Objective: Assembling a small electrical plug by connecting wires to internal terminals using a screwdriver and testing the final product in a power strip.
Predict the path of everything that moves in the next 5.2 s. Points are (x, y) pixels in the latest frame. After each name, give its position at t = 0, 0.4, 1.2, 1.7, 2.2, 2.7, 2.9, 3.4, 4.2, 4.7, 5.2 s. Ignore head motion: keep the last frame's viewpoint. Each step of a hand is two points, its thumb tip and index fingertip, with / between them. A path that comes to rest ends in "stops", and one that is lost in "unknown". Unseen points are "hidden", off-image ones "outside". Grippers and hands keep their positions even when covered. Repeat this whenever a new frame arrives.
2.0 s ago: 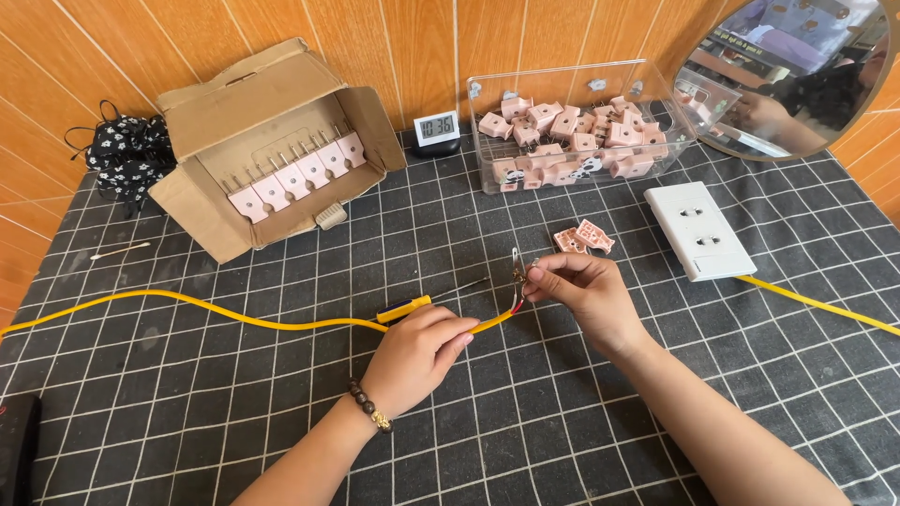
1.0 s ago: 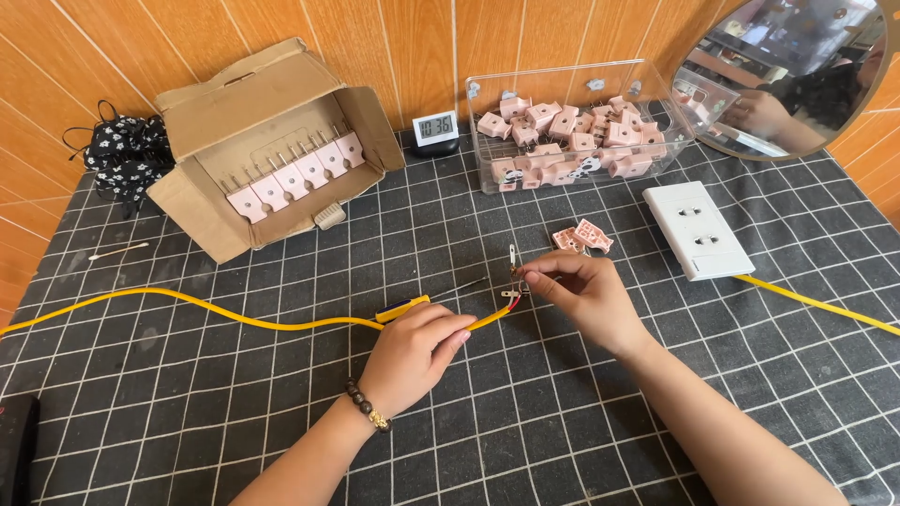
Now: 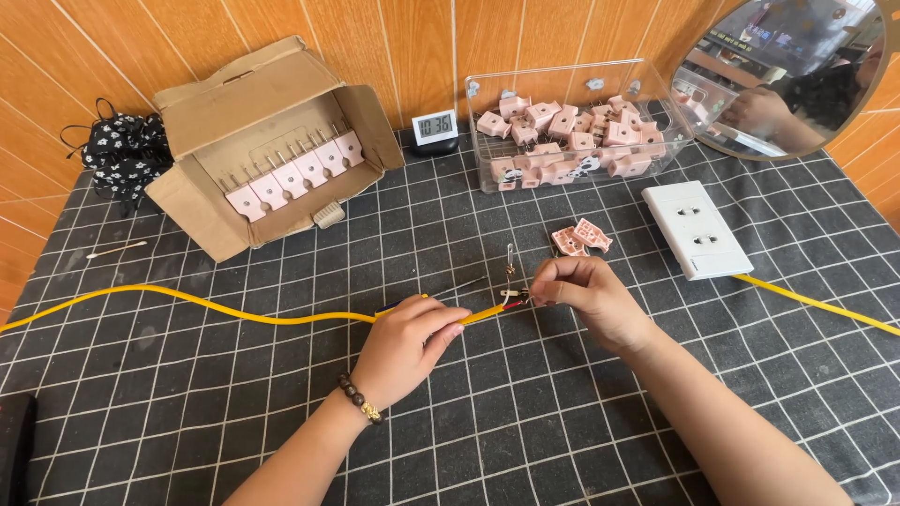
metal plug prong: (512, 292) (506, 287) (525, 275) (532, 269) (521, 274) (555, 286) (555, 286) (555, 286) (555, 266) (532, 265) (527, 271)
right hand: (532, 288)/(532, 297) (515, 292)/(514, 276) (530, 281)/(528, 278) (536, 274)/(534, 270) (535, 271)/(527, 262) (538, 287)/(524, 274) (542, 289)/(541, 264) (585, 252)/(583, 245) (549, 275)/(558, 272) (536, 266)/(531, 259) (532, 268)/(528, 259)

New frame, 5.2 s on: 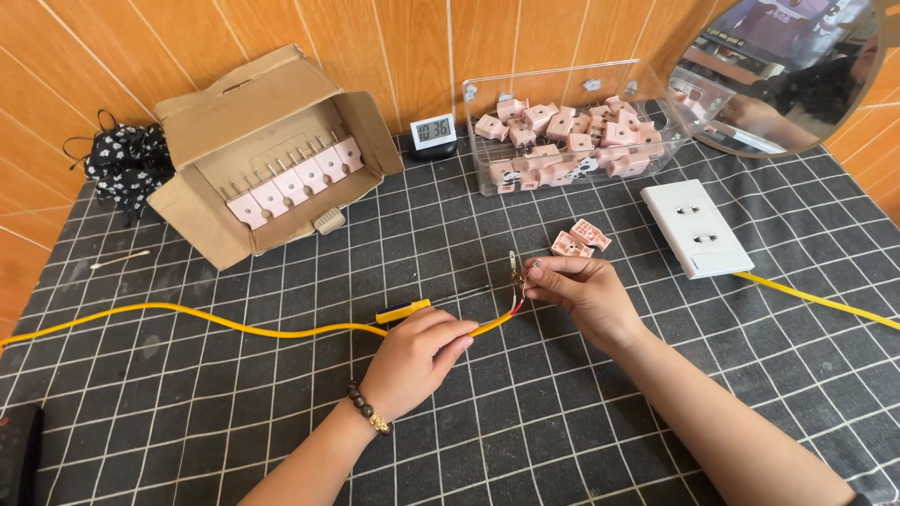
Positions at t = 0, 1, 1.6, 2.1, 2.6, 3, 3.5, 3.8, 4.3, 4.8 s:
yellow-handled screwdriver: (419, 305) (419, 305) (419, 305) (419, 305) (419, 305) (420, 302) (423, 292) (427, 286) (432, 308) (437, 305)
left hand: (467, 340)/(479, 325) (465, 340)/(477, 327) (464, 338)/(475, 326) (458, 331)/(468, 319) (459, 331)/(467, 318) (460, 332)/(469, 324) (414, 299)/(427, 280) (429, 301)/(417, 284) (425, 301)/(432, 304) (433, 313)/(436, 279)
right hand: (532, 271)/(528, 262) (530, 273)/(521, 268) (527, 279)/(519, 268) (534, 275)/(519, 266) (532, 272)/(521, 269) (537, 275)/(522, 272) (533, 282)/(519, 273) (534, 280)/(523, 271) (529, 286)/(519, 277) (528, 287)/(524, 281)

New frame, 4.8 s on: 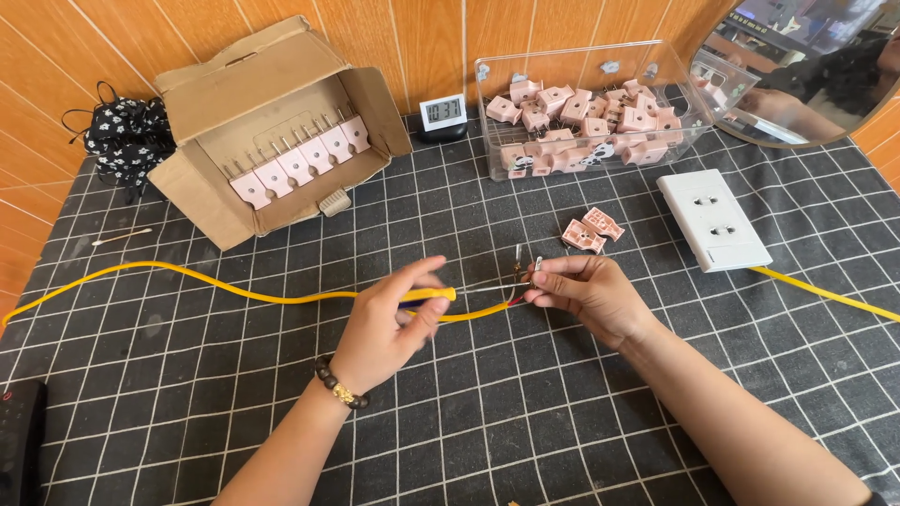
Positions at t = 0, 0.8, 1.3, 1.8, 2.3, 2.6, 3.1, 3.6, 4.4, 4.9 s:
yellow electrical cable: (262, 298) (261, 298) (262, 299) (261, 303) (259, 304) (255, 306) (230, 302) (240, 313) (255, 329) (253, 334)
yellow-handled screwdriver: (443, 294) (444, 306) (446, 305) (443, 298) (400, 278) stops
metal plug prong: (534, 270) (532, 276) (531, 280) (533, 270) (525, 293) (523, 296) (468, 243) (471, 246) (504, 266) (517, 274)
pink plug housing half: (603, 224) (603, 224) (603, 224) (603, 224) (603, 224) (603, 224) (596, 223) (592, 228) (529, 282) (518, 290)
left hand: (438, 301)/(442, 267) (436, 297)/(443, 294) (441, 300)/(447, 291) (446, 301)/(453, 286) (471, 335)/(480, 324) (470, 339)/(480, 329) (443, 306)/(451, 294) (458, 314)/(472, 296) (470, 332)/(490, 311) (465, 329)/(493, 313)
right hand: (535, 277)/(531, 270) (530, 284)/(527, 277) (529, 288)/(525, 279) (533, 277)/(527, 273) (526, 285)/(512, 276) (525, 286)/(512, 277) (599, 237)/(600, 225) (581, 242)/(585, 221) (516, 289)/(513, 299) (513, 311)/(492, 280)

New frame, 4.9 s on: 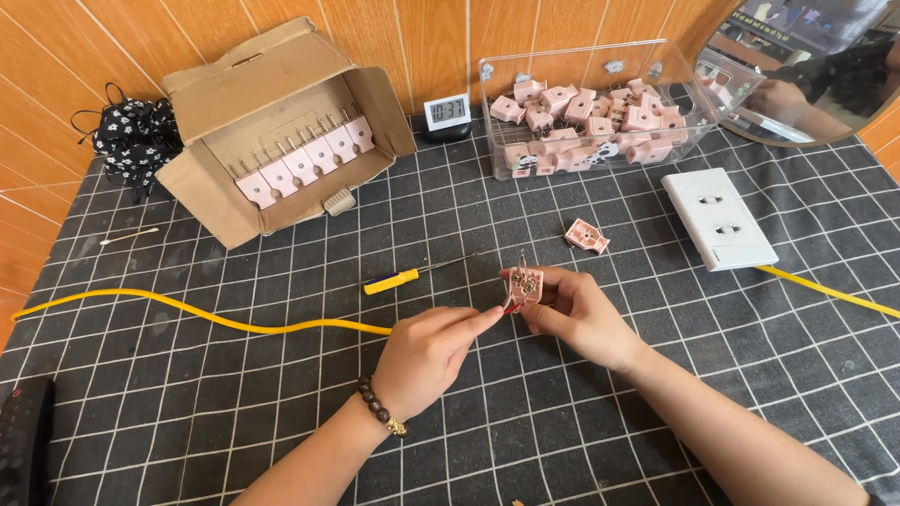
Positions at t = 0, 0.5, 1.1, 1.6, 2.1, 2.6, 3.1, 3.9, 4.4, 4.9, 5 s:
yellow electrical cable: (263, 330) (264, 326) (265, 327) (264, 326) (266, 333) (269, 340) (271, 332) (268, 350) stops
metal plug prong: (525, 273) (527, 275) (527, 271) (531, 277) (533, 275) (538, 274) (536, 277) (501, 322) (506, 326) hidden hidden
pink plug housing half: (526, 288) (526, 292) (526, 292) (524, 296) (528, 296) (527, 286) (525, 291) (495, 346) (497, 349) (499, 365) (497, 363)
left hand: (473, 327)/(500, 311) (467, 330)/(499, 314) (465, 328)/(498, 311) (464, 327)/(497, 311) (468, 328)/(499, 311) (480, 335)/(506, 314) (495, 340)/(507, 319) (491, 323)/(499, 314) (491, 320)/(494, 312) (532, 286)/(540, 271) (571, 265)/(565, 260)
right hand: (521, 309)/(499, 279) (514, 296)/(506, 309) (506, 287)/(506, 316) (508, 294)/(506, 317) (518, 292)/(497, 302) (526, 287)/(498, 277) (517, 289)/(493, 287) (474, 341)/(479, 364) (469, 345)/(476, 366) (465, 352)/(483, 374) (467, 350)/(481, 381)

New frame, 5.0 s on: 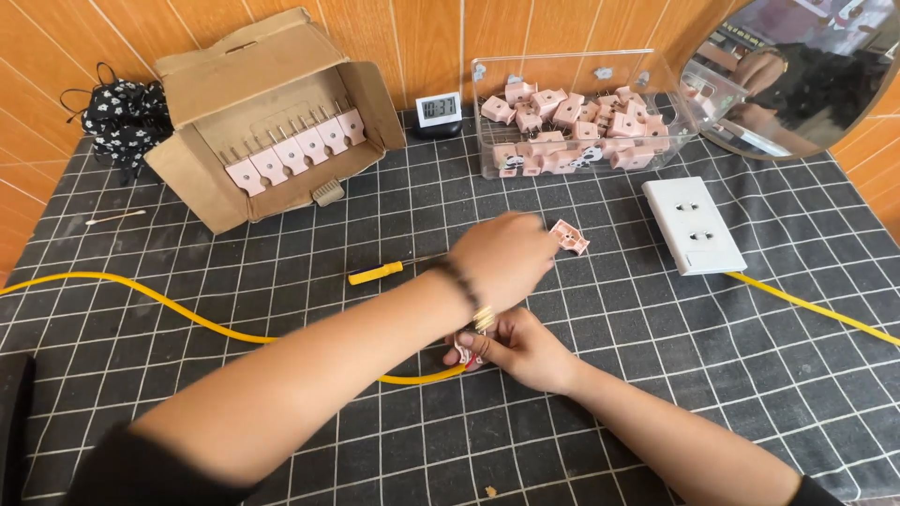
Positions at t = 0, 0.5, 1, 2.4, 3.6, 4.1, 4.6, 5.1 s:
yellow electrical cable: (246, 337) (247, 337) (243, 336) (243, 324) (259, 328) (236, 316) (236, 315) (231, 322)
metal plug prong: hidden hidden (477, 319) (484, 288) (493, 289) (475, 339) (454, 397) (469, 300)
pink plug housing half: (470, 351) (476, 346) (470, 338) (484, 314) (497, 311) (444, 392) (443, 398) (468, 312)
pink plug housing half: (570, 238) (523, 243) (468, 250) (472, 313) (489, 307) (443, 384) (443, 390) (466, 303)
left hand: (548, 263)/(543, 258) (590, 254)/(580, 238) (469, 273)/(456, 256) (466, 333)/(475, 312) (476, 340)/(492, 302) (446, 304)/(458, 268) (434, 307)/(450, 308) (459, 316)/(459, 288)
right hand: (443, 339)/(455, 369) (449, 340)/(460, 368) (446, 336)/(452, 358) (470, 323)/(457, 328) (470, 316)/(470, 334) (453, 389)/(425, 372) (446, 400)/(423, 380) (454, 331)/(463, 307)

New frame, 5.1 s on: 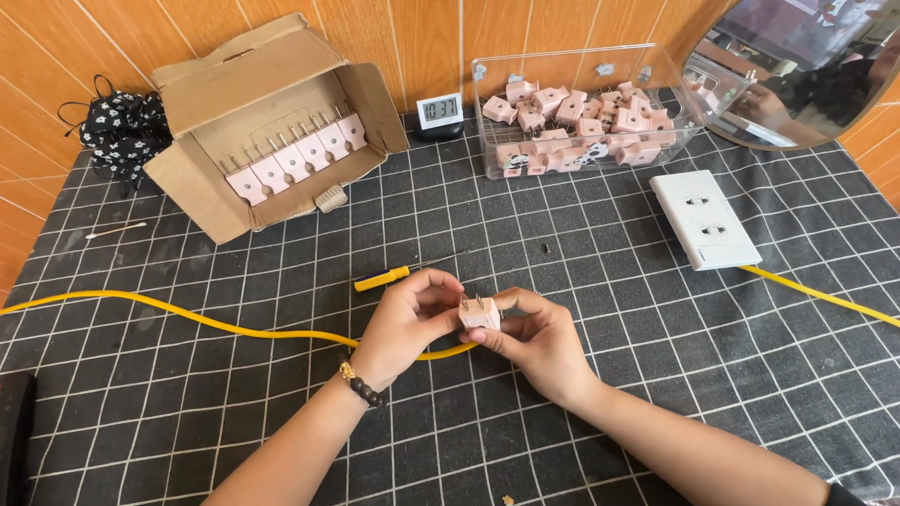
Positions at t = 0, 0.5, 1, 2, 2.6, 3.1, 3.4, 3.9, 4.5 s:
metal plug prong: (481, 302) (490, 284) (488, 287) (475, 274) (481, 278) (481, 275) (487, 279) (490, 280) (510, 269)
pink plug housing half: (480, 315) (485, 305) (484, 306) (474, 306) (479, 309) (479, 299) (483, 300) (483, 306) (498, 294)
pink plug housing half: (478, 305) (484, 295) (483, 296) (472, 297) (476, 301) (477, 290) (482, 291) (483, 294) (498, 283)
small dark screw: (544, 249) (544, 249) (544, 249) (544, 249) (543, 243) (480, 304) (484, 303) (490, 301) (498, 298)
left hand: (470, 319)/(470, 290) (463, 310)/(465, 279) (476, 323)/(478, 271) (465, 304)/(462, 281) (468, 310)/(465, 283) (471, 308)/(464, 280) (475, 312)/(468, 282) (474, 309)/(469, 281) (424, 272)/(418, 264)
right hand: (467, 335)/(475, 309) (472, 330)/(487, 278) (476, 332)/(489, 285) (555, 245)/(551, 233) (548, 248)/(548, 245) (484, 310)/(489, 304) (469, 316)/(476, 286) (471, 310)/(465, 292) (491, 306)/(485, 293)

